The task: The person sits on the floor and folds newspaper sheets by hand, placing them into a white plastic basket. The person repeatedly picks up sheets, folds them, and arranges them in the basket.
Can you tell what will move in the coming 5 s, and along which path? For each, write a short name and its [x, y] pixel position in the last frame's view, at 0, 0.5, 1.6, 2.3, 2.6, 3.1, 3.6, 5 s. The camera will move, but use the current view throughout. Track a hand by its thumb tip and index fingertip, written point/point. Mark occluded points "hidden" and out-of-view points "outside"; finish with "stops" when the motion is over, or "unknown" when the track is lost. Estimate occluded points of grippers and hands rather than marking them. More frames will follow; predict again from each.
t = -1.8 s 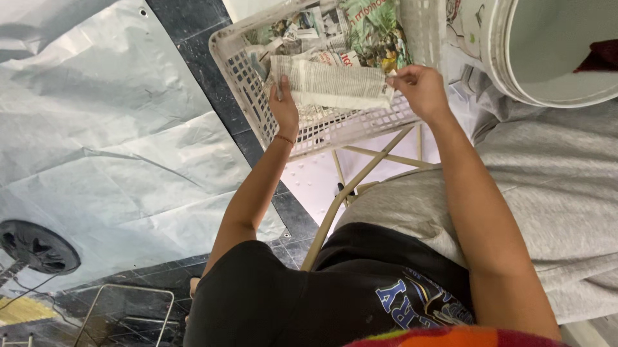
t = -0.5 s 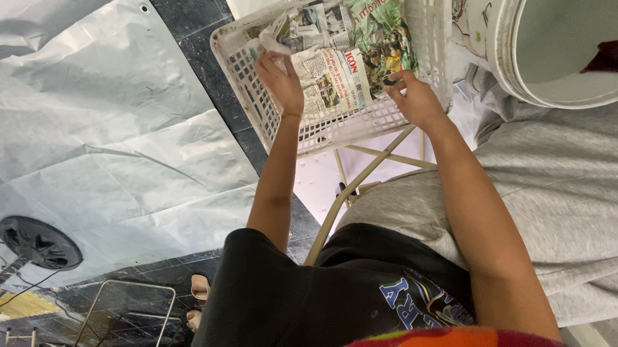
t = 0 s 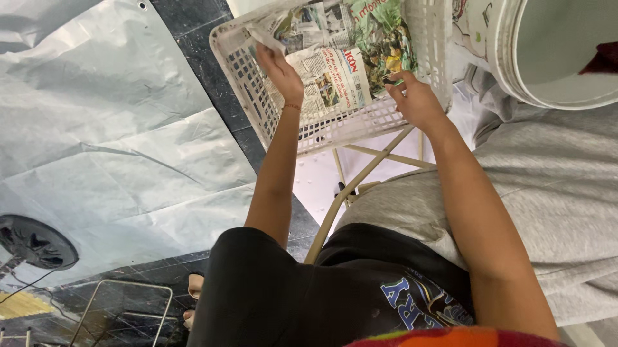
newspaper sheet with red headline: [317, 79] [314, 76] [315, 73] [319, 67] [320, 67] [300, 48] stops
left hand: [277, 48]/[261, 39] [294, 54]/[278, 36] [309, 64]/[304, 26] [322, 38]/[269, 19] [326, 37]/[271, 11] [375, 67]/[349, 42] [445, 82]/[469, 44] outside
right hand: [387, 88]/[393, 79] [385, 89]/[393, 78] [389, 95]/[389, 82] [389, 93]/[390, 83] [387, 96]/[389, 85] [403, 76]/[417, 48] [538, 111]/[501, 70] outside

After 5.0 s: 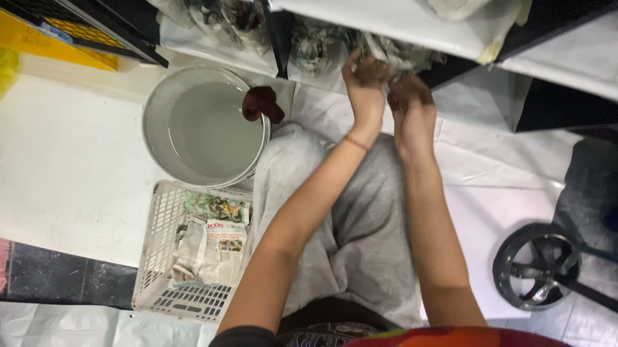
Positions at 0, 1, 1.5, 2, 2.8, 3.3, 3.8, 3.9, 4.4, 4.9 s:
small newspaper-wrapped bundle: [398, 53] [397, 49] [400, 65] [239, 185] [187, 217] [186, 206] [182, 209] stops
newspaper-wrapped bundle with blue print: hidden hidden hidden [412, 35] [412, 35] [412, 35] [412, 35] [412, 35] [383, 36] [392, 32]
left hand: [371, 65]/[360, 53] [390, 57]/[370, 49] [381, 85]/[368, 73] [234, 219]/[195, 187] [180, 228]/[178, 233] [177, 213]/[165, 228] [159, 226]/[136, 215] [171, 217]/[159, 199] [345, 78]/[330, 55] [342, 66]/[337, 47]
right hand: [406, 91]/[405, 78] [408, 63]/[406, 67] [407, 92]/[407, 89] [234, 204]/[222, 191] [180, 245]/[167, 235] [171, 238]/[154, 231] [119, 250]/[101, 241] [142, 232]/[114, 223] [359, 78]/[350, 74] [374, 52]/[362, 59]

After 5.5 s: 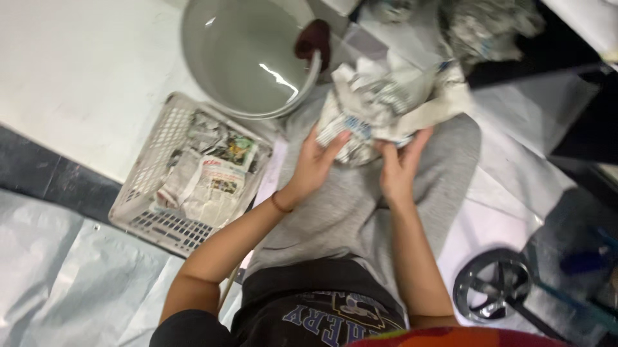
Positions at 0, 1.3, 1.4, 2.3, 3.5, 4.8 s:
newspaper-wrapped bundle with blue print: [386, 106] [213, 136] [210, 135] [207, 129] stops
newspaper-wrapped bundle with blue print: [488, 29] [488, 29] [488, 29] [488, 29] [526, 41] [236, 164]
left hand: [343, 138]/[342, 120] [203, 147]/[199, 157] [199, 145]/[200, 155] [456, 85]/[457, 56] [496, 21]/[488, 37] [237, 181]/[239, 182]
right hand: [385, 136]/[422, 107] [213, 165]/[205, 152] [214, 164]/[205, 150] [472, 82]/[473, 71] [510, 48]/[506, 47] [250, 166]/[251, 153]

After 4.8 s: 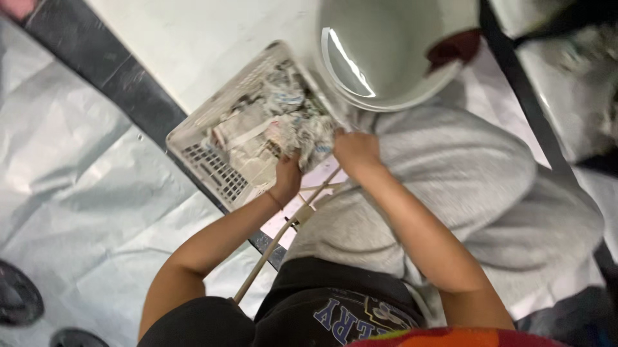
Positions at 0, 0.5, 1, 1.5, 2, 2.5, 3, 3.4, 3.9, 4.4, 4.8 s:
newspaper-wrapped bundle with blue print: [304, 133] [275, 84] stops
crumpled newspaper-wrapped bundle: hidden hidden hidden outside outside outside outside [423, 132] [278, 132] [293, 118] [302, 118]
left hand: [299, 150]/[299, 152] [265, 97]/[253, 96] [281, 107]/[271, 99] [490, 164]/[507, 120] [610, 122]/outside [615, 93]/outside [595, 137]/[598, 103] [398, 153]/[387, 118] [277, 144]/[272, 142] [290, 125]/[283, 125] [303, 128]/[302, 119]
right hand: [335, 147]/[339, 134] [289, 128]/[290, 116] [285, 120]/[274, 97] [500, 137]/[505, 123] outside outside outside [428, 160]/[453, 147] [288, 141]/[291, 129] [291, 134]/[296, 125] [303, 132]/[296, 120]

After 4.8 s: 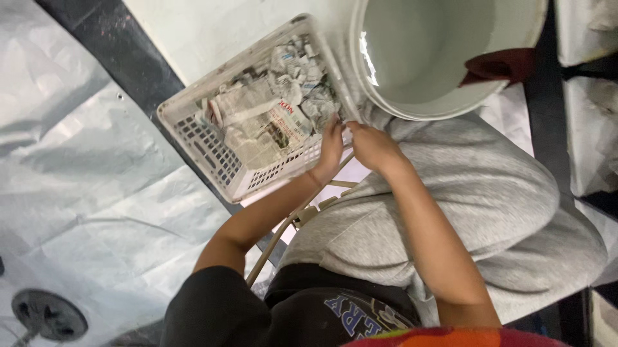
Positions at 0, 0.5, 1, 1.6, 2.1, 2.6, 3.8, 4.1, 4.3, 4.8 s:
large newspaper-wrapped bowl: outside outside outside outside outside [574, 199] [295, 161] [296, 160] [300, 155] [328, 125]
left hand: [340, 124]/[336, 113] [564, 214]/[589, 174] [610, 168]/outside outside/[617, 155] outside [491, 187]/[499, 179] [274, 184]/[261, 167] [291, 170]/[276, 152] [280, 160]/[263, 147] [306, 131]/[299, 114]
right hand: [359, 138]/[350, 123] [604, 187]/[609, 173] [616, 163]/[609, 158] [586, 193]/[578, 184] outside/[617, 225] [549, 221]/[540, 200] [337, 147]/[336, 136] [328, 153]/[329, 146] [335, 147]/[334, 141] [352, 119]/[360, 115]

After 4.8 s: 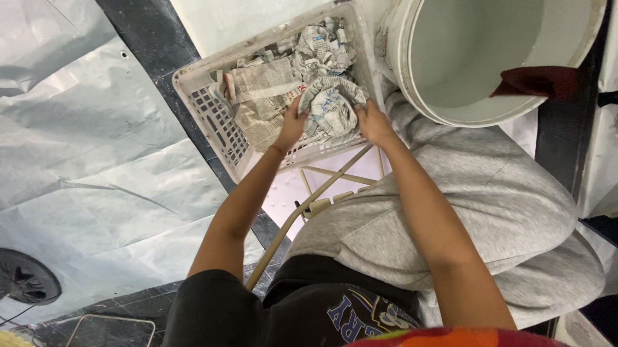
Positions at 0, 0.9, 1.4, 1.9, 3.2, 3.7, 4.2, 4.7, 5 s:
large newspaper-wrapped bowl: [333, 108] [355, 142] [352, 151] [356, 138] [325, 45] [314, 43] stops
small newspaper-wrapped cup: hidden hidden hidden hidden hidden hidden [610, 127] [610, 127] outside
left hand: [308, 110]/[304, 92] [331, 93]/[317, 84] [327, 86]/[316, 79] [335, 82]/[325, 84] [296, 55]/[286, 48] [293, 81]/[277, 73] [608, 256]/outside [603, 185]/outside outside/[615, 112]
right hand: [359, 106]/[365, 104] [391, 133]/[379, 117] [390, 144]/[372, 124] [389, 133]/[379, 115] [342, 109]/[347, 84] [339, 109]/[344, 88] [575, 243]/[591, 222] outside outside

